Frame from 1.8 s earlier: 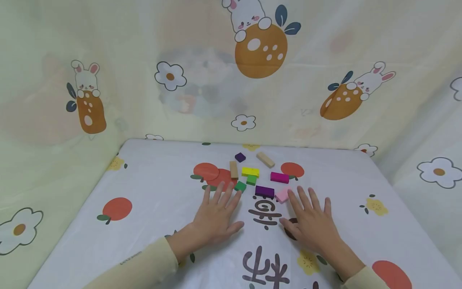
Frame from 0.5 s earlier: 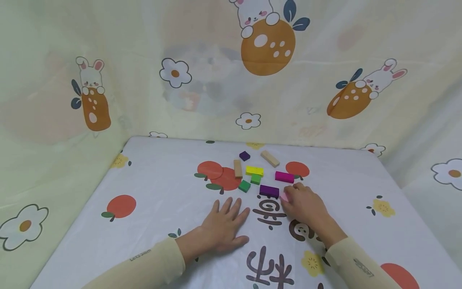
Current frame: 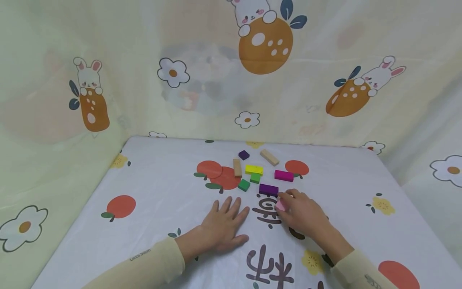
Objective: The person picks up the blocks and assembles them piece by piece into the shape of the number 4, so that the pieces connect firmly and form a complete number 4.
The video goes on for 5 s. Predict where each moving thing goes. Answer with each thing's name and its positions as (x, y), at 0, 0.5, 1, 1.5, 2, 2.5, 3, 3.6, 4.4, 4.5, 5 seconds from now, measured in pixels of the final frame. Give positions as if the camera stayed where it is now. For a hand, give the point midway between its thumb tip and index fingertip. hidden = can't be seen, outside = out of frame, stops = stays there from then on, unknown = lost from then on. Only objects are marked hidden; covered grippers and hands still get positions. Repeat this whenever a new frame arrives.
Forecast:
light pink rectangular block: (281, 206) (275, 218) (268, 228) stops
long purple block: (269, 189) (269, 189) (269, 189) (269, 189) (269, 189) (269, 189) (269, 189) (263, 188) (267, 197) (267, 200) (266, 208)
right hand: (284, 202) (274, 215) (267, 224) (265, 229) (265, 229) (273, 210) (275, 186) (268, 186) (270, 196) (270, 198) (265, 206)

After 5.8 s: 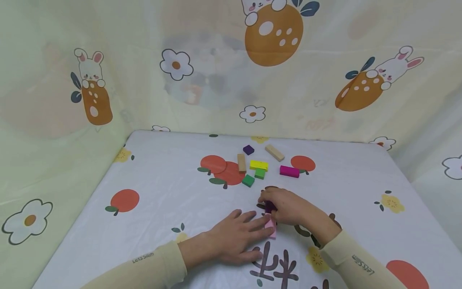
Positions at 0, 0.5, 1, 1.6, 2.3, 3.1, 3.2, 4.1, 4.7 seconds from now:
dark green cube block: (248, 181) (248, 181) (248, 181) (248, 181) (248, 181) (247, 183) (246, 183) (253, 178) (269, 181)
right hand: (271, 207) (270, 207) (270, 202) (270, 203) (266, 194) (252, 182) (251, 182) (258, 176) (273, 179)

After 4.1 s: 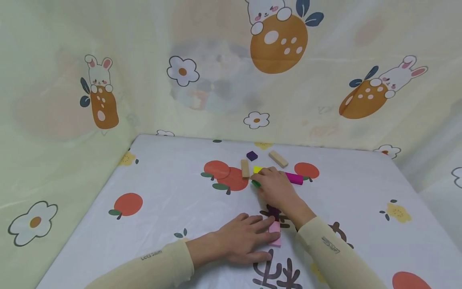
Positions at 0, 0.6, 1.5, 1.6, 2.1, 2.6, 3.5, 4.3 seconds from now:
dark green cube block: (256, 184) (272, 188) (274, 194) stops
right hand: (261, 183) (276, 185) (277, 192) (277, 193) (277, 195) (277, 195) (278, 195) (279, 191)

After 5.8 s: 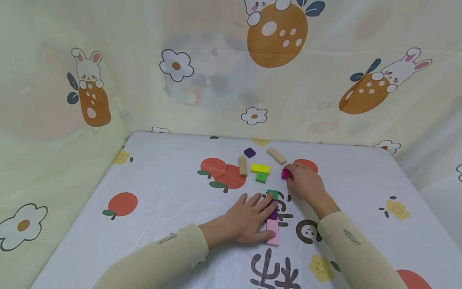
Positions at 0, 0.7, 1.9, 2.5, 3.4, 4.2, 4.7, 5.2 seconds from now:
magenta rectangular block: (287, 173) (288, 183) (283, 196) (284, 196) (282, 195) (289, 196) stops
right hand: (293, 173) (293, 183) (289, 195) (288, 195) (281, 208) (274, 217) unknown

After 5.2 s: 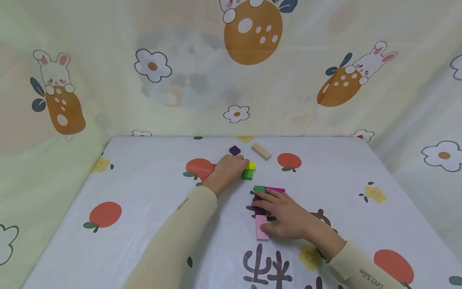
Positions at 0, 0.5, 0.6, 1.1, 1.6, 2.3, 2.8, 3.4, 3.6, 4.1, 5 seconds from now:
yellow rectangular block: (250, 165) (249, 167) (249, 168) (250, 175) (249, 184) (250, 188) (250, 189) (251, 189) hidden hidden hidden
left hand: (251, 167) (249, 167) (249, 167) (251, 174) (250, 184) (250, 187) (251, 189) (254, 192) (258, 195) (266, 202) (265, 203)

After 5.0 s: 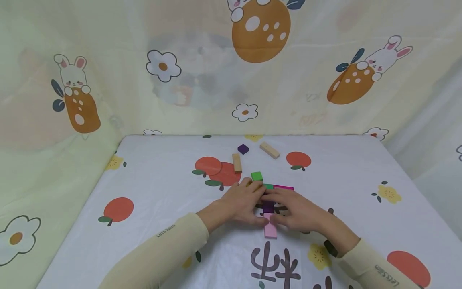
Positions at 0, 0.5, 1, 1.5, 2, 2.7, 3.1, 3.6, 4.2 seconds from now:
right hand: (272, 206) (277, 190) (277, 171) (279, 158) (280, 152) (275, 152) stops

